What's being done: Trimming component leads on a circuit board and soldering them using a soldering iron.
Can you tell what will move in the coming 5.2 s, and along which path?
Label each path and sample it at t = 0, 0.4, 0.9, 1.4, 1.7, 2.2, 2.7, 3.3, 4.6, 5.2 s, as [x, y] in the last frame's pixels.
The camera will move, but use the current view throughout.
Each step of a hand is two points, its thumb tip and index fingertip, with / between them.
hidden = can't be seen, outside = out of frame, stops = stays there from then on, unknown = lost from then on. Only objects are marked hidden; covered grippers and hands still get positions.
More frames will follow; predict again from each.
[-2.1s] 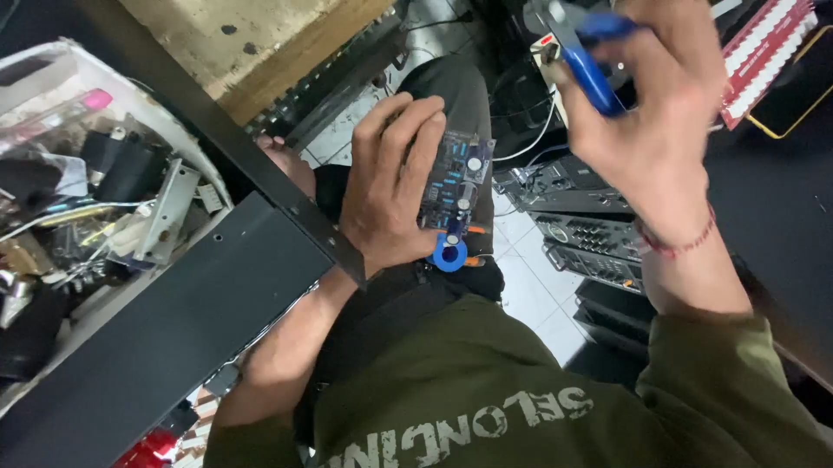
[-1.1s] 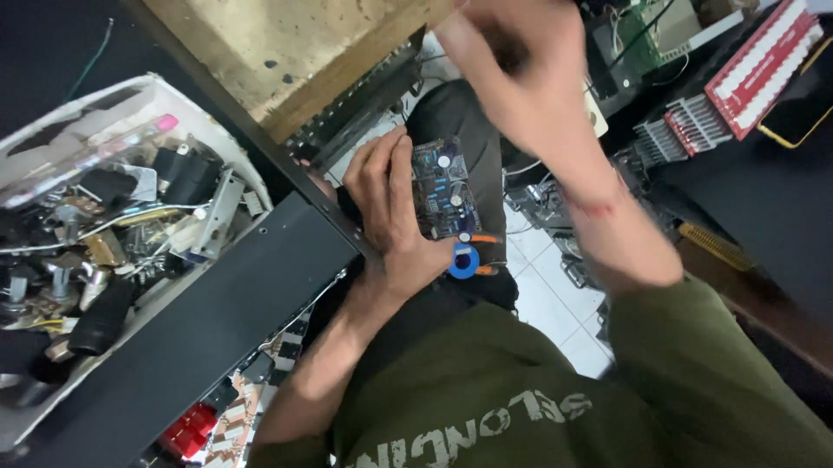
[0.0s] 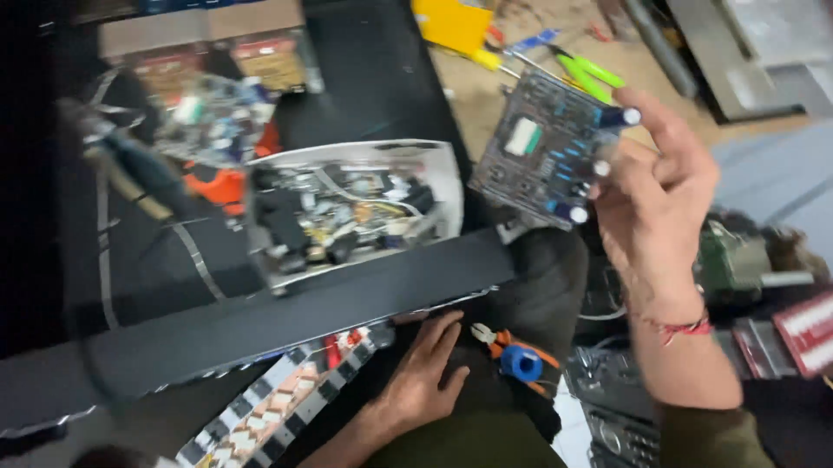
small circuit board with purple capacitors: [549, 148] [341, 51] [241, 8] [231, 15] [235, 19] [235, 19] hidden hidden hidden hidden
small circuit board with purple capacitors: [215, 120] [215, 120] [215, 120] [215, 120] [214, 118] [325, 24] [646, 197] [773, 253] [681, 232] [707, 263]
left hand: [471, 364]/[467, 322] [450, 377]/[450, 348] [430, 373]/[429, 345] [429, 371]/[415, 387] [431, 368]/[432, 344] [452, 356]/[449, 323] [588, 350]/[604, 327] [654, 392]/[666, 406] [677, 243]/[703, 188] [720, 265]/[749, 245]
right hand: [603, 150]/[614, 100] [363, 40]/[368, 31] [268, 1]/outside [238, 23]/[266, 46] [227, 95]/[249, 87] outside [682, 174]/[691, 173] [819, 237]/[831, 258] [697, 302]/[698, 266] [706, 329]/[726, 302]

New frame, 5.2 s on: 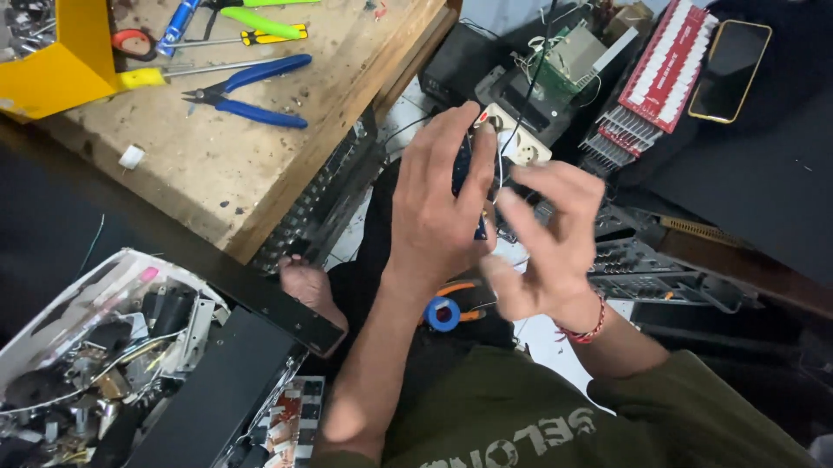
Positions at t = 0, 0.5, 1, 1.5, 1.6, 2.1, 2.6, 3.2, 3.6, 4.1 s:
small circuit board with purple capacitors: [469, 175] [393, 193] [440, 191] [408, 210] [407, 208] [401, 207] [403, 180] [411, 173] [407, 175] [370, 195]
left hand: [480, 169]/[492, 128] [405, 183]/[402, 170] [399, 197]/[396, 118] [363, 202]/[389, 146] [357, 200]/[385, 146] [346, 201]/[372, 148] [387, 221]/[362, 126] [344, 195]/[415, 133] [341, 195]/[409, 131] [309, 189]/[379, 149]
right hand: [495, 257]/[501, 211] [473, 298]/[454, 264] [479, 238]/[499, 188] [443, 250]/[448, 212] [438, 253]/[446, 213] [419, 251]/[443, 213] [456, 206]/[444, 169] [453, 221]/[446, 173] [446, 226]/[439, 182] [431, 215]/[416, 200]

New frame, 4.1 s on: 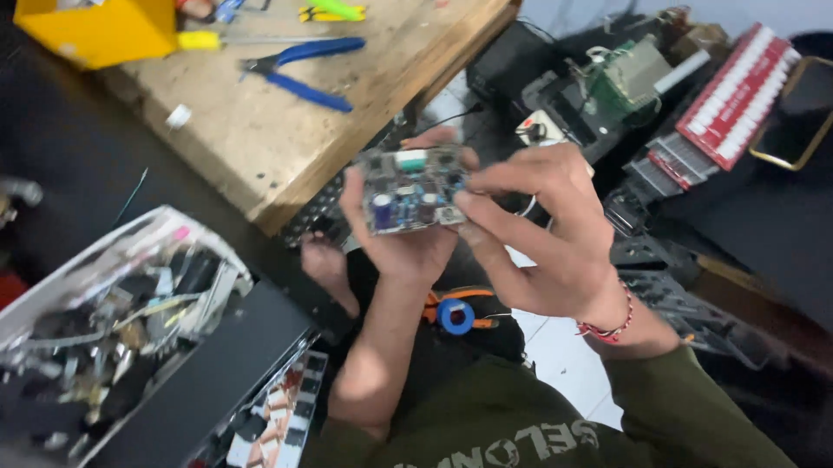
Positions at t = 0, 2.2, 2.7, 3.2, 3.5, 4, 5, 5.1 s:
small circuit board with purple capacitors: [413, 190] [365, 188] [356, 205] [98, 452] outside outside outside outside
green-handled flush cutters: [333, 8] hidden [460, 206] [317, 388] outside outside outside outside
left hand: [353, 174]/[429, 145] [298, 184]/[372, 138] [300, 207]/[347, 168] outside/[26, 373] outside outside outside outside

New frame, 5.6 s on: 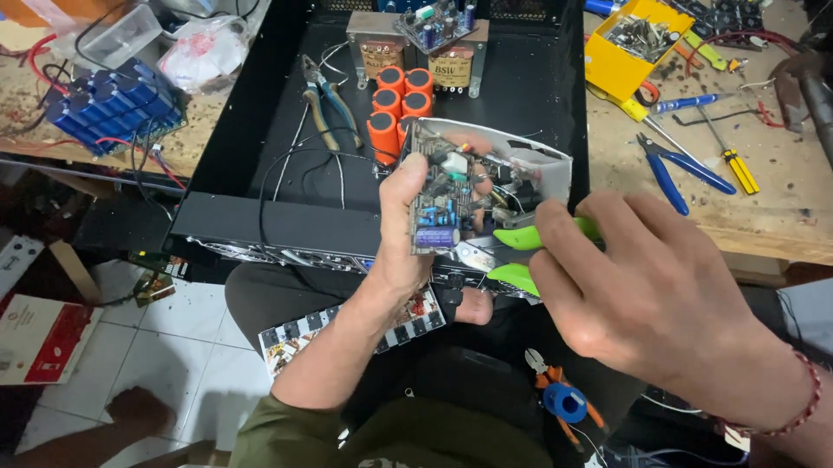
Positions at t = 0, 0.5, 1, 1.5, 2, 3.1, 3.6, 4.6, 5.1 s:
small circuit board with purple capacitors: [445, 195] [457, 197] [465, 199] [433, 193] [424, 191] [412, 206] [409, 203] [429, 172] [440, 171]
green-handled flush cutters: [510, 255] [518, 242] [518, 226] [512, 213] [494, 234] [483, 261] [516, 224] [515, 169] [546, 109]
left hand: [415, 159]/[479, 151] [419, 155]/[484, 158] [429, 149]/[500, 170] [388, 143]/[483, 169] [374, 155]/[457, 161] [348, 182]/[448, 151] [343, 184]/[446, 151] [363, 170]/[465, 165] [376, 183]/[504, 181]
right hand: [544, 232]/[579, 271] [535, 265]/[552, 237] [548, 250]/[558, 225] [572, 184]/[588, 222] [542, 206]/[560, 261] [472, 290]/[513, 269] [492, 268]/[531, 246] [502, 162]/[505, 162] [497, 129]/[504, 134]

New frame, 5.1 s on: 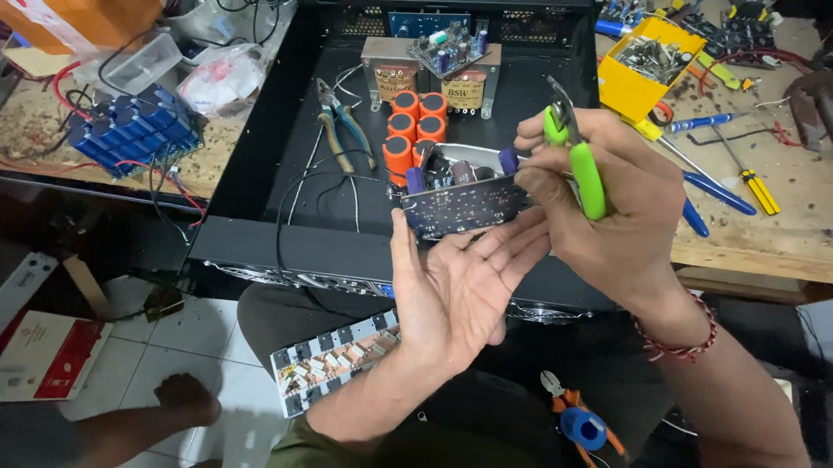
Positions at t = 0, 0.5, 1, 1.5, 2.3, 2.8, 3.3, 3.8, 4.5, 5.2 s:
small circuit board with purple capacitors: [462, 202] [472, 199] [483, 199] [468, 179] [463, 173] [464, 175] [465, 169] [458, 168] [454, 159] [447, 156]
green-handled flush cutters: [571, 143] [580, 118] [591, 103] [570, 94] [553, 96] [553, 101] [550, 102] [581, 139] [489, 202] [489, 205]
left hand: [397, 213]/[525, 209] [404, 223]/[534, 227] [444, 265]/[506, 254] [454, 242]/[422, 89] [455, 231]/[430, 121] [454, 231]/[431, 125] [455, 210]/[434, 118] [445, 188]/[430, 123] [441, 181]/[429, 127] [422, 172]/[434, 136]
right hand: [521, 162]/[528, 167] [530, 149]/[532, 157] [535, 143]/[540, 151] [517, 132]/[520, 137] [512, 127]/[514, 134] [513, 128]/[513, 137] [507, 130]/[511, 138] [540, 157]/[541, 157] [477, 217]/[470, 239] [481, 222]/[474, 249]

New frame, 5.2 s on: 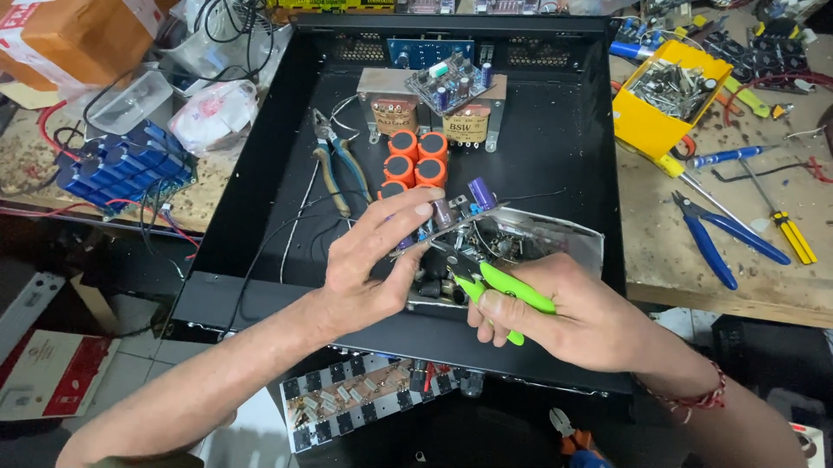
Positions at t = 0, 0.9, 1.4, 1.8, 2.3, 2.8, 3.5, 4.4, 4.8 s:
small circuit board with purple capacitors: [442, 226] [453, 229] [452, 232] [454, 236] [445, 230] [443, 227] [443, 230] [450, 243] [450, 253]
green-handled flush cutters: [489, 281] [489, 279] [487, 279] [493, 277] [495, 280] [485, 294] [483, 304] [516, 246] [521, 239]
left hand: [415, 238]/[426, 212] [426, 241]/[431, 208] [427, 244]/[430, 209] [441, 261]/[424, 192] [437, 265]/[413, 184] [432, 266]/[410, 182] [436, 267]/[411, 184] [435, 268]/[426, 194] [439, 266]/[434, 198]
right hand: [480, 306]/[473, 328] [478, 303]/[482, 330] [480, 301]/[499, 325] [480, 294]/[498, 305] [481, 297]/[486, 302] [470, 314]/[489, 306] [468, 329]/[481, 311] [508, 251]/[547, 245] [502, 254]/[526, 243]

